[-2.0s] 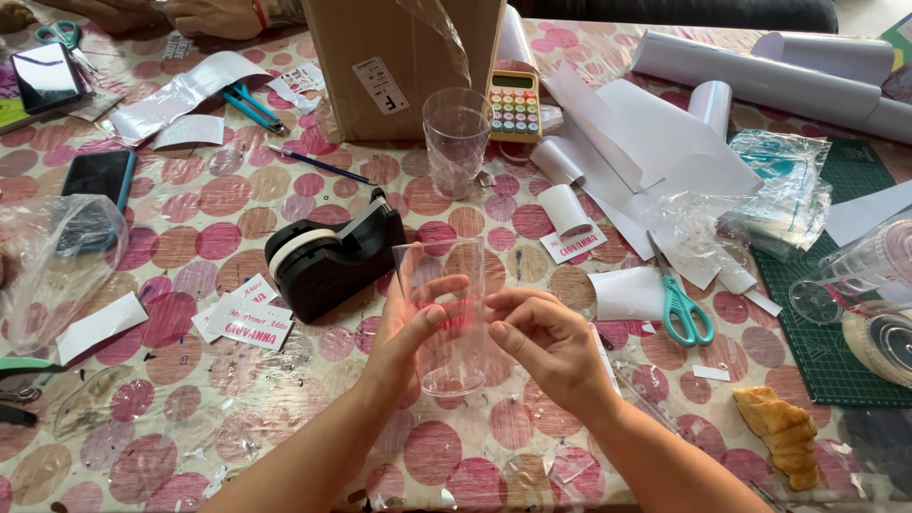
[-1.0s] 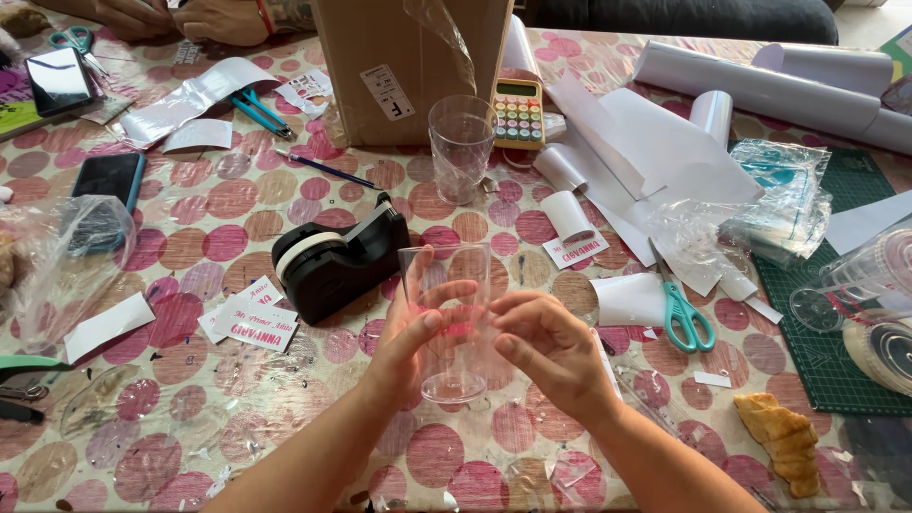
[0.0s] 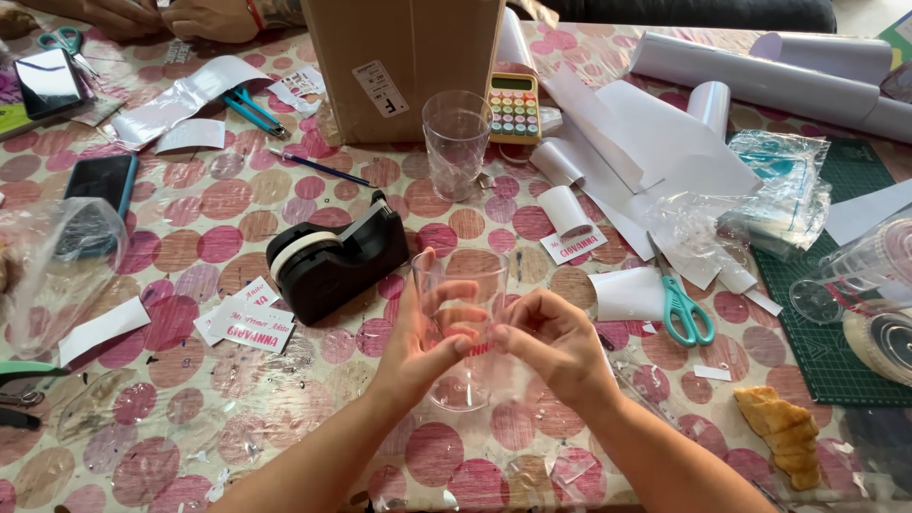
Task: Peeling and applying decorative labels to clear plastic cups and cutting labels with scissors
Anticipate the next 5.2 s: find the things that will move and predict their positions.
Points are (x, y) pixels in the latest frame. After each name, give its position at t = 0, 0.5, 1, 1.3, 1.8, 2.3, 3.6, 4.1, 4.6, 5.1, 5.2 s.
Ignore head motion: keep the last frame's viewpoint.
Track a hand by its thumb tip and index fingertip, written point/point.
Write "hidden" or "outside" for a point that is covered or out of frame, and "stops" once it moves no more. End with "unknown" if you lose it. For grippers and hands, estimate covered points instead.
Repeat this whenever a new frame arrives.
clear plastic cup with pink lettering: (460, 331) (462, 332) (463, 333) (464, 334) (451, 319) (446, 315) (443, 323) (442, 316) (443, 312) (433, 373) (430, 372)
piece of clear transfer tape: (486, 336) (492, 338) (492, 339) (493, 340) (483, 336) (466, 320) (466, 320) hidden hidden hidden hidden
left hand: (469, 346)/(426, 253) (477, 352)/(424, 253) (477, 354)/(430, 255) (478, 353)/(431, 257) (460, 327)/(409, 248) (459, 322)/(400, 247) (418, 314)/(429, 251) (433, 319)/(409, 243) (444, 309)/(377, 238) (379, 358)/(470, 289) (377, 357)/(467, 286)
right hand: (493, 334)/(513, 335) (498, 340)/(520, 339) (498, 339)/(519, 338) (498, 338)/(517, 338) (497, 361)/(500, 325) (499, 326)/(508, 334) (505, 328)/(510, 337) (527, 318)/(528, 286) (538, 309)/(547, 280) (505, 323)/(516, 313) (483, 339)/(498, 304)

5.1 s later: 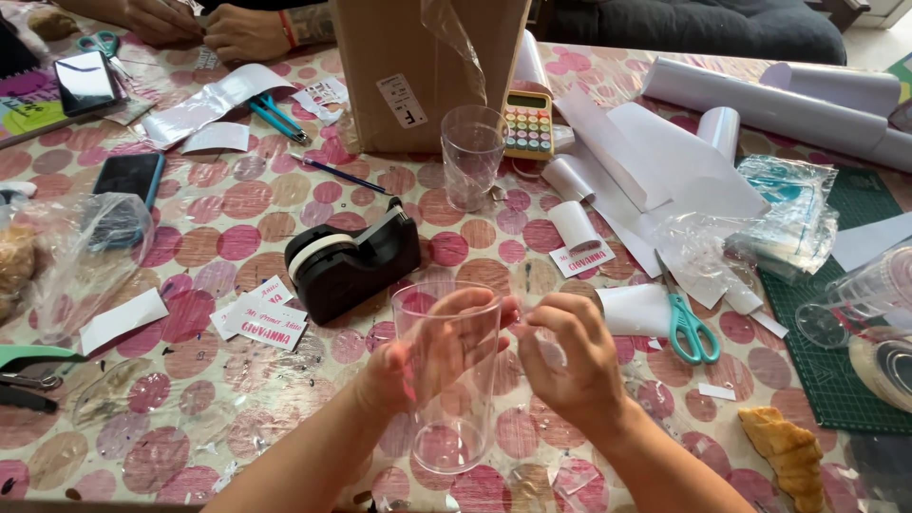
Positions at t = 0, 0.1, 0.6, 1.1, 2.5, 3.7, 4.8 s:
clear plastic cup with pink lettering: (449, 375) (446, 374) (448, 371) (448, 370) (469, 301) (470, 308) (473, 309)
left hand: (398, 357)/(486, 296) (397, 357)/(484, 292) (399, 364)/(479, 284) (385, 373)/(475, 282) (471, 344)/(444, 262) (480, 358)/(445, 267) (485, 357)/(445, 268)
right hand: (518, 331)/(529, 321) (496, 346)/(511, 312) (480, 371)/(500, 318) (511, 321)/(509, 316) (508, 346)/(513, 348) (507, 345)/(519, 356) (511, 343)/(521, 353)

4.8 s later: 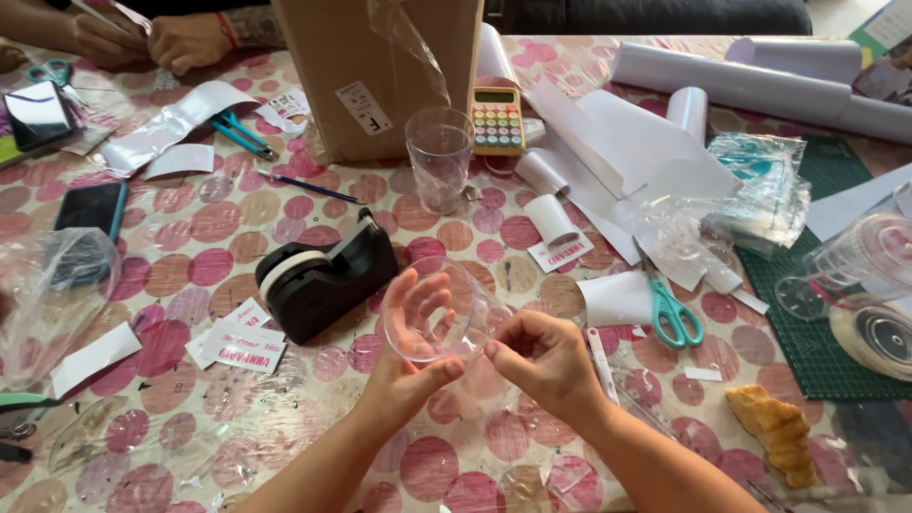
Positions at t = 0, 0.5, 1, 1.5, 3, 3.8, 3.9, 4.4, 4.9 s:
clear plastic cup with pink lettering: (446, 316) (441, 306) (442, 305) (442, 307) (442, 303) stops
left hand: (460, 365)/(415, 277) (445, 348)/(412, 271) (450, 351)/(415, 273) (455, 353)/(415, 275) (455, 347)/(410, 274) (448, 336)/(400, 269) (451, 334)/(405, 269) (457, 344)/(406, 272) (457, 344)/(400, 269)
right hand: (489, 347)/(500, 356) (490, 348)/(487, 346) (488, 345)/(492, 348) (489, 343)/(494, 351) (488, 340)/(495, 339) (493, 331)/(493, 325) (488, 332)/(488, 326) stops

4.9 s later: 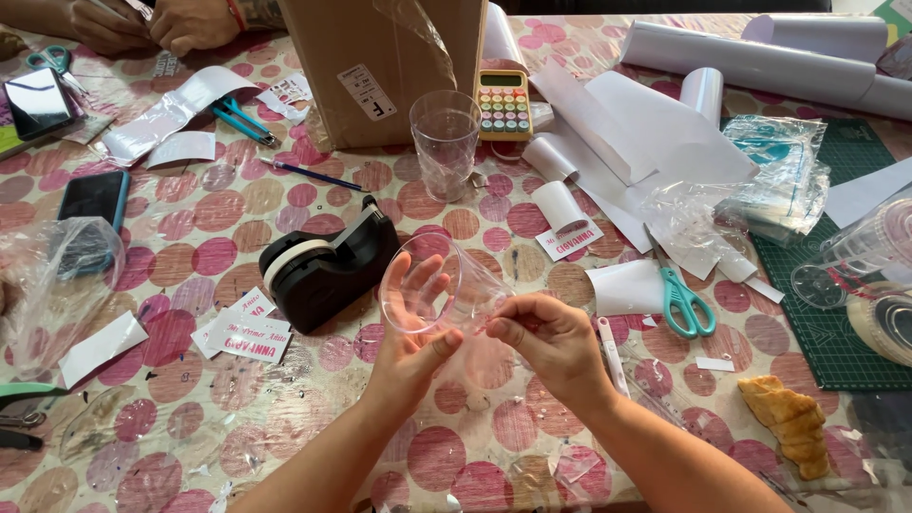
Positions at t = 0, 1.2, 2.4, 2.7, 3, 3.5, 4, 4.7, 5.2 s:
clear plastic cup with pink lettering: (442, 291) (446, 294) (461, 312) (459, 331) (459, 333) (458, 336) (459, 338) (456, 333) (454, 332)
piece of clear transfer tape: (480, 351) (482, 352) (468, 351) (458, 360) (459, 362) (458, 364) (460, 365) (450, 372) (449, 372)
left hand: (463, 334)/(404, 257) (473, 338)/(410, 258) (449, 328)/(421, 262) (447, 324)/(430, 271) (444, 320)/(431, 274) (444, 319)/(431, 276) (448, 325)/(435, 275) (446, 327)/(427, 273) (438, 327)/(425, 273)
right hand: (490, 322)/(493, 318) (491, 323)/(497, 320) (504, 317)/(521, 313) (490, 347)/(509, 351) (500, 356)/(500, 351) (493, 355)/(497, 354) (492, 352)/(506, 356) (495, 352)/(482, 343) (495, 358)/(481, 348)

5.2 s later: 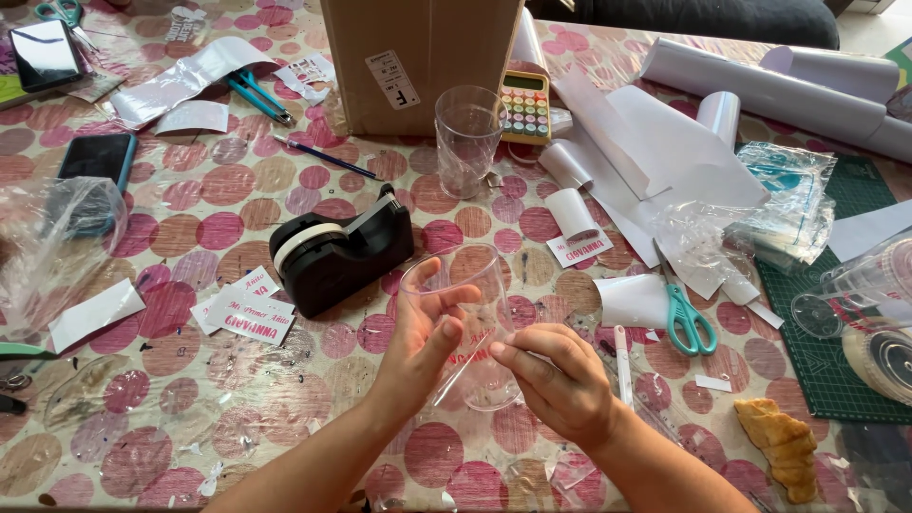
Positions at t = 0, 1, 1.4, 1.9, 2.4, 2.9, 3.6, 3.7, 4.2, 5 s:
piece of clear transfer tape: (463, 368) (463, 366) (464, 368) (465, 363) (464, 368) (464, 366) (464, 370) (464, 371) (469, 372) (561, 271)
left hand: (455, 321)/(440, 267) (455, 321)/(440, 267) (455, 322)/(440, 267) (460, 321)/(435, 262) (455, 321)/(442, 265) (476, 341)/(408, 251) (467, 332)/(425, 291) (464, 329)/(424, 292) (457, 320)/(418, 284) (439, 287)/(418, 249)
right hand: (510, 358)/(497, 346) (516, 370)/(497, 348) (515, 370)/(497, 351) (506, 364)/(493, 348) (508, 371)/(495, 353) (490, 371)/(477, 355) (482, 385)/(471, 370) (485, 386)/(471, 370) (495, 385)/(482, 375) (559, 305)/(592, 257)

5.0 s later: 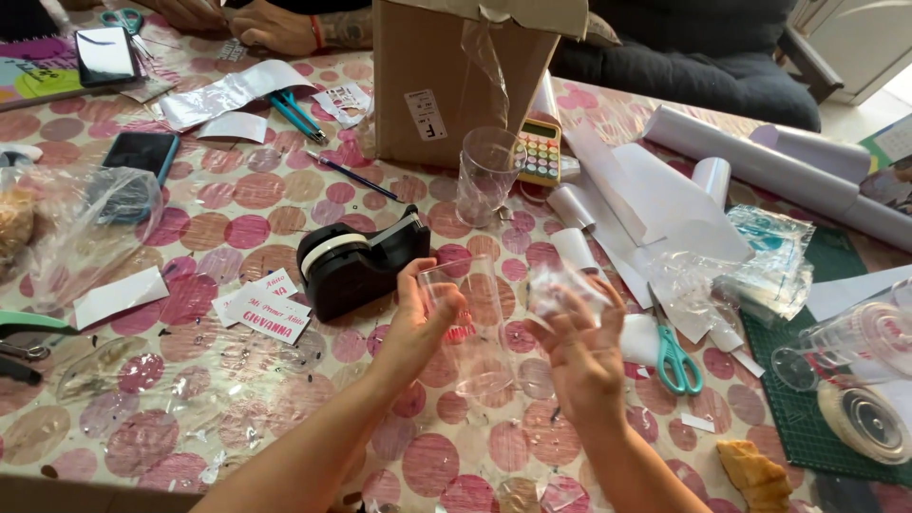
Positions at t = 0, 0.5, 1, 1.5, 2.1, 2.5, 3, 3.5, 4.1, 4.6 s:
clear plastic cup with pink lettering: (470, 328) (478, 337) (461, 367) (447, 380) (472, 380) (471, 393) (476, 387) (470, 397) (470, 398) (474, 389)
piece of clear transfer tape: (564, 294) (558, 270) (567, 266) (594, 263) outside hidden hidden hidden hidden hidden
left hand: (456, 294)/(435, 262) (463, 298)/(451, 262) (395, 315)/(483, 283) (403, 323)/(491, 299) (420, 313)/(508, 297) (433, 324)/(508, 308) (453, 300)/(523, 333) (470, 349)/(513, 312) (471, 348)/(511, 312) (483, 337)/(503, 306)
right hand: (560, 323)/(593, 284) (516, 337)/(586, 270) (516, 369)/(598, 276) (614, 305)/(624, 284) outside (876, 512)/outside (488, 354)/(481, 345) (477, 352)/(474, 343) (475, 360)/(475, 353) (502, 355)/(501, 349)

